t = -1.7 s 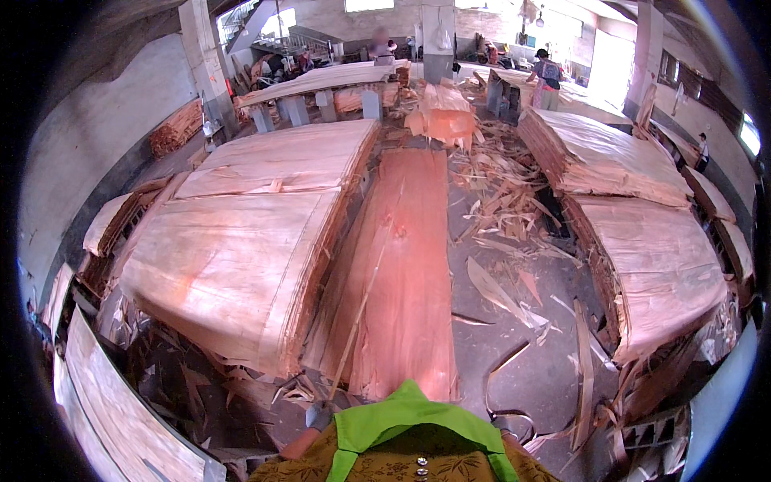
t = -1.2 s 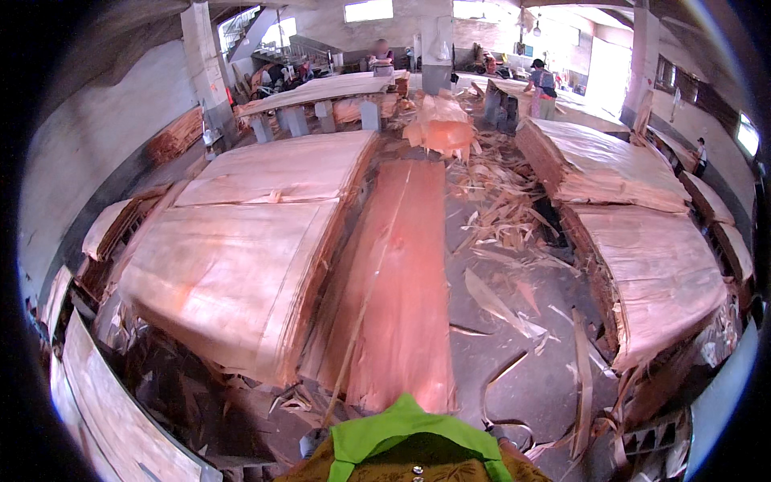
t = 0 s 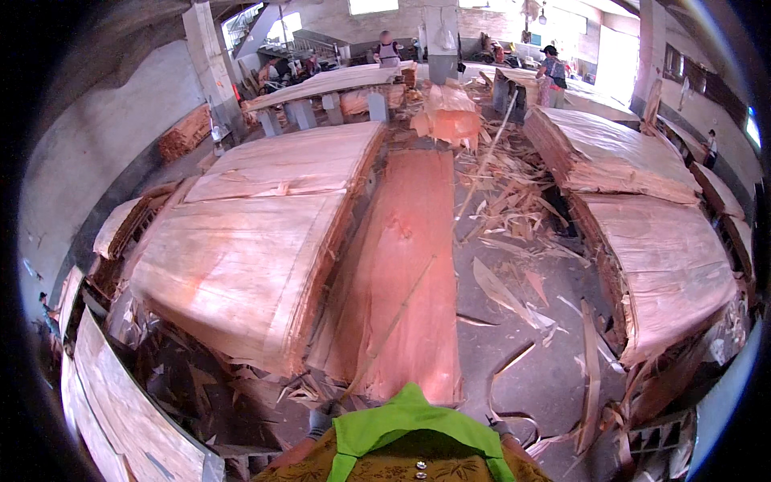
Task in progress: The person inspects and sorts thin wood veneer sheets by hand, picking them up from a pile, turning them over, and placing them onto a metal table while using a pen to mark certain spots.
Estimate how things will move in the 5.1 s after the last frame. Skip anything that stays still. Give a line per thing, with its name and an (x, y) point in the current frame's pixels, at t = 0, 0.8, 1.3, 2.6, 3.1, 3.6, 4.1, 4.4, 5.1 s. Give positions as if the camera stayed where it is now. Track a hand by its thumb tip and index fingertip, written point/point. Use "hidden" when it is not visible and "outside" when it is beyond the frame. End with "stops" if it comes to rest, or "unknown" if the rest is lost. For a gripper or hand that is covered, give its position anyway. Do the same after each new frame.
long thin bamboo stick: (416, 287) (503, 213) (546, 239) (621, 245) (596, 215) (569, 171) (575, 170) stops
small dark pen-like tool: (492, 416) (440, 272) (454, 333) (561, 325) (541, 244) (521, 150) (508, 136) (504, 139) (507, 164)
left hand: (338, 405)/(337, 400) (423, 285)/(426, 281) (419, 328)/(426, 318) (521, 315)/(520, 308) (521, 257)/(522, 255) (514, 176)/(514, 177) (510, 171)/(511, 169) (511, 180)/(512, 180) (508, 181)/(514, 181)
right hand: (486, 428)/(488, 427) (445, 282)/(440, 268) (449, 340)/(447, 330) (558, 330)/(553, 330) (543, 248)/(539, 246) (522, 152)/(520, 150) (508, 142)/(505, 143) (501, 148)/(498, 144) (508, 169)/(505, 165)

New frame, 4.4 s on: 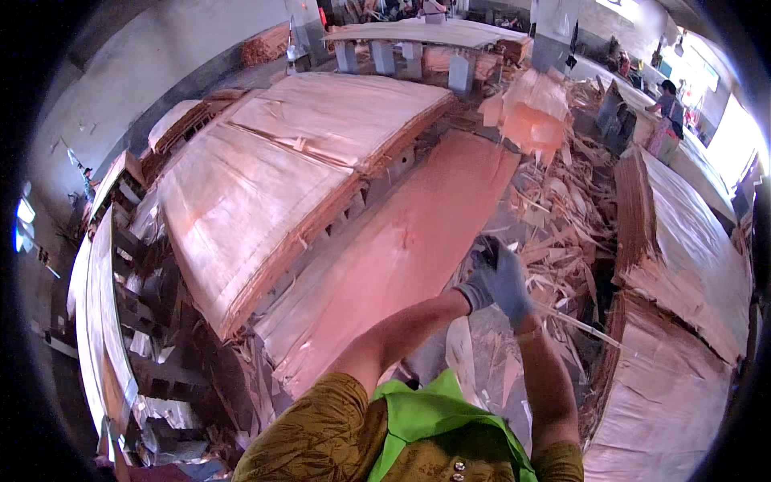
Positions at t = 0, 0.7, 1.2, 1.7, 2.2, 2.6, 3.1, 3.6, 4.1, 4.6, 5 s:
long thin bamboo stick: (599, 335) (603, 344) (602, 345) (603, 317) (609, 335) (599, 330) (567, 327) (583, 317) (598, 308) (594, 351) (605, 404)
small dark pen-like tool: (489, 245) (474, 288) (475, 273) (537, 234) (519, 266) hidden (621, 273) (593, 245) (464, 262) (527, 412) (498, 449)
left hand: (497, 289)/(501, 288) (491, 288)/(498, 294) (493, 289)/(501, 295) (511, 278)/(513, 276) (509, 278)/(512, 274) (512, 277)/(511, 277) (509, 292)/(507, 288) (493, 297)/(496, 293) (514, 262)/(515, 260) (495, 313)/(490, 310) (454, 363)/(447, 357)
right hand: (469, 262)/(474, 249) (470, 298)/(468, 288) (471, 289)/(470, 277) (531, 220)/(519, 238) (505, 262)/(492, 263) (556, 264)/(555, 261) (537, 282)/(536, 292) (541, 248)/(534, 261) (471, 275)/(467, 266) (515, 412)/(509, 413) (489, 447)/(483, 448)

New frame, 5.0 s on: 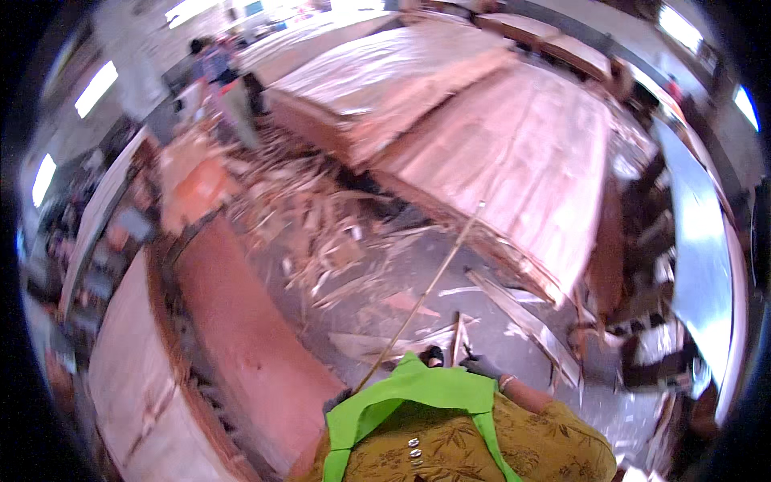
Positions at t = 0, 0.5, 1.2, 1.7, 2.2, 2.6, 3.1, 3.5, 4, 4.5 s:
long thin bamboo stick: (464, 233) (490, 211) (505, 163) (497, 162) (501, 162) (501, 162) (503, 164) (506, 164) (506, 163) (514, 158)
small dark pen-like tool: (467, 353) (527, 311) (536, 314) (560, 307) (563, 290) (573, 299) (576, 301) (574, 299) (604, 279) (585, 202)
thin pink wood veneer sheet: (530, 163) (530, 163) (530, 163) (530, 163) (530, 163) (530, 163) (530, 163) (530, 219) (547, 216) (549, 175)
left hand: (354, 382)/(348, 385) (423, 291)/(423, 290) (458, 215)/(453, 218) (436, 220)/(435, 221) (452, 232)/(451, 234) (454, 233)/(450, 236) (459, 235)/(455, 238) (460, 236)/(458, 239) (457, 236)/(455, 239) (446, 227)/(442, 226)
right hand: (461, 363)/(461, 367) (520, 315)/(520, 322) (530, 316)/(532, 316) (553, 306)/(554, 308) (559, 290)/(558, 295) (569, 297)/(572, 303) (574, 299)/(574, 304) (571, 297)/(572, 303) (598, 278)/(597, 281) (579, 209)/(577, 206)

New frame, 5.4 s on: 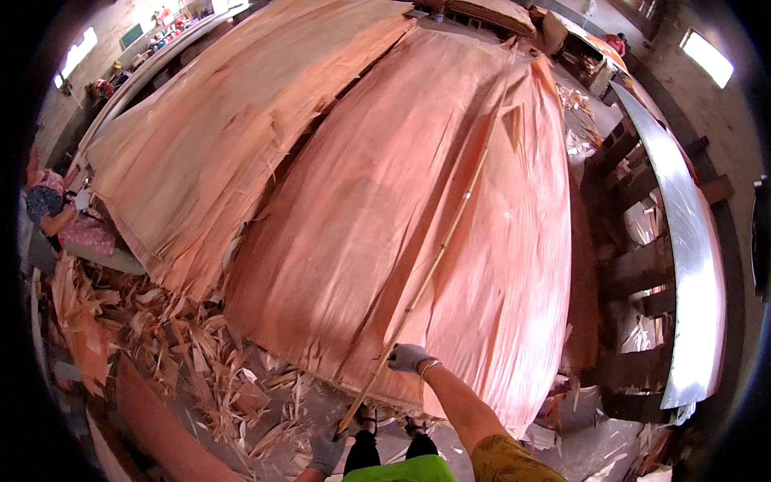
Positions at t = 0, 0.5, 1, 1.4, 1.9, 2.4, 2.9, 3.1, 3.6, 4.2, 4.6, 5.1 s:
long thin bamboo stick: (455, 223) (516, 230) (552, 265) (606, 238) (588, 246) (562, 234) (556, 257) (557, 260) (551, 260) (555, 257) (585, 243) (595, 232)
small dark pen-like tool: (392, 355) (473, 342) (535, 356) (610, 271) (589, 275) (560, 309) (533, 395) (539, 380) (536, 378) (547, 354) (588, 263) (596, 260)
thin pink wood veneer sheet: (440, 217) (440, 217) (459, 230) (458, 220) (456, 225) (445, 227) (441, 228) (441, 231) (441, 228) (447, 241) (451, 237) (450, 229)
left hand: (346, 432)/(340, 425) (425, 429)/(420, 413) (408, 403)/(398, 380) (410, 403)/(401, 380) (411, 402)/(399, 379) (407, 399)/(398, 378) (384, 363)/(373, 358) (384, 366)/(377, 366) (379, 371)/(370, 373) (445, 378)/(425, 353) (489, 356)/(467, 328) (467, 348)/(461, 336)
right hand: (392, 364)/(393, 358) (463, 339)/(464, 335) (527, 353)/(524, 359) (596, 273)/(598, 278) (578, 277)/(577, 280) (550, 309)/(549, 313) (525, 390)/(523, 394) (530, 378)/(529, 380) (525, 378)/(522, 382) (539, 353)/(536, 359) (578, 263)/(578, 269) (590, 262)/(589, 263)

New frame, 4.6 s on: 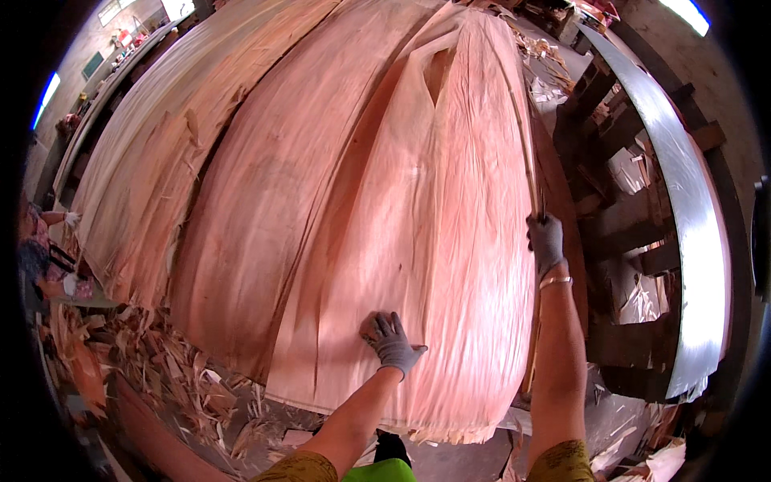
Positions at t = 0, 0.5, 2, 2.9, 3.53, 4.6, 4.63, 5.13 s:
long thin bamboo stick: (534, 187) (547, 171) (465, 198) (286, 279) (263, 252) (167, 273) (164, 275) (185, 326)
small dark pen-like tool: (542, 214) (555, 209) (457, 348) (331, 335) (310, 310) (224, 305) (221, 299) (289, 363)
thin pink wood veneer sheet: (379, 205) (378, 196) (361, 191) (318, 256) (309, 239) (239, 248) (239, 249) (240, 272)
left hand: (425, 346)/(391, 313) (395, 337)/(387, 322) (292, 328)/(297, 326) (267, 385)/(262, 372) (241, 393)/(240, 387) (201, 391)/(205, 378) (197, 390)/(204, 378) (224, 403)/(217, 395)
right hand: (528, 216)/(528, 224) (545, 213)/(546, 215) (445, 348)/(446, 345) (319, 332)/(331, 335) (300, 320)/(301, 307) (214, 308)/(223, 313) (211, 304)/(221, 308) (272, 333)/(285, 341)

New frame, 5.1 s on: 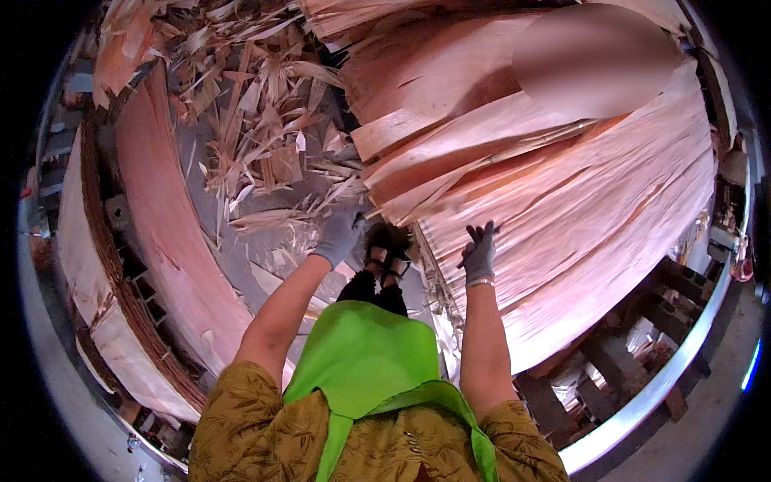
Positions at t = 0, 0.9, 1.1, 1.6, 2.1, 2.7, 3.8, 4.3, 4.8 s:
long thin bamboo stick: (496, 185) (401, 224) (415, 219) (484, 245) (465, 307) (450, 336) hidden hidden hidden
small dark pen-like tool: (470, 249) (507, 184) (533, 177) (586, 166) (581, 199) (561, 274) (504, 480) outside outside
thin pink wood veneer sheet: (506, 145) (500, 123) (503, 125) (525, 83) (519, 106) (572, 142) (595, 456) outside outside
left hand: (361, 224)/(359, 208) (346, 239)/(347, 216) (271, 202)/(274, 185) (420, 144)/(428, 141) (360, 105)/(378, 111) (417, 116)/(416, 110) outside outside outside
right hand: (491, 223)/(475, 225) (480, 171)/(471, 165) (506, 159)/(492, 146) (543, 171)/(562, 138) (525, 214)/(558, 181) (544, 269)/(538, 257) (497, 477)/(500, 470) outside outside

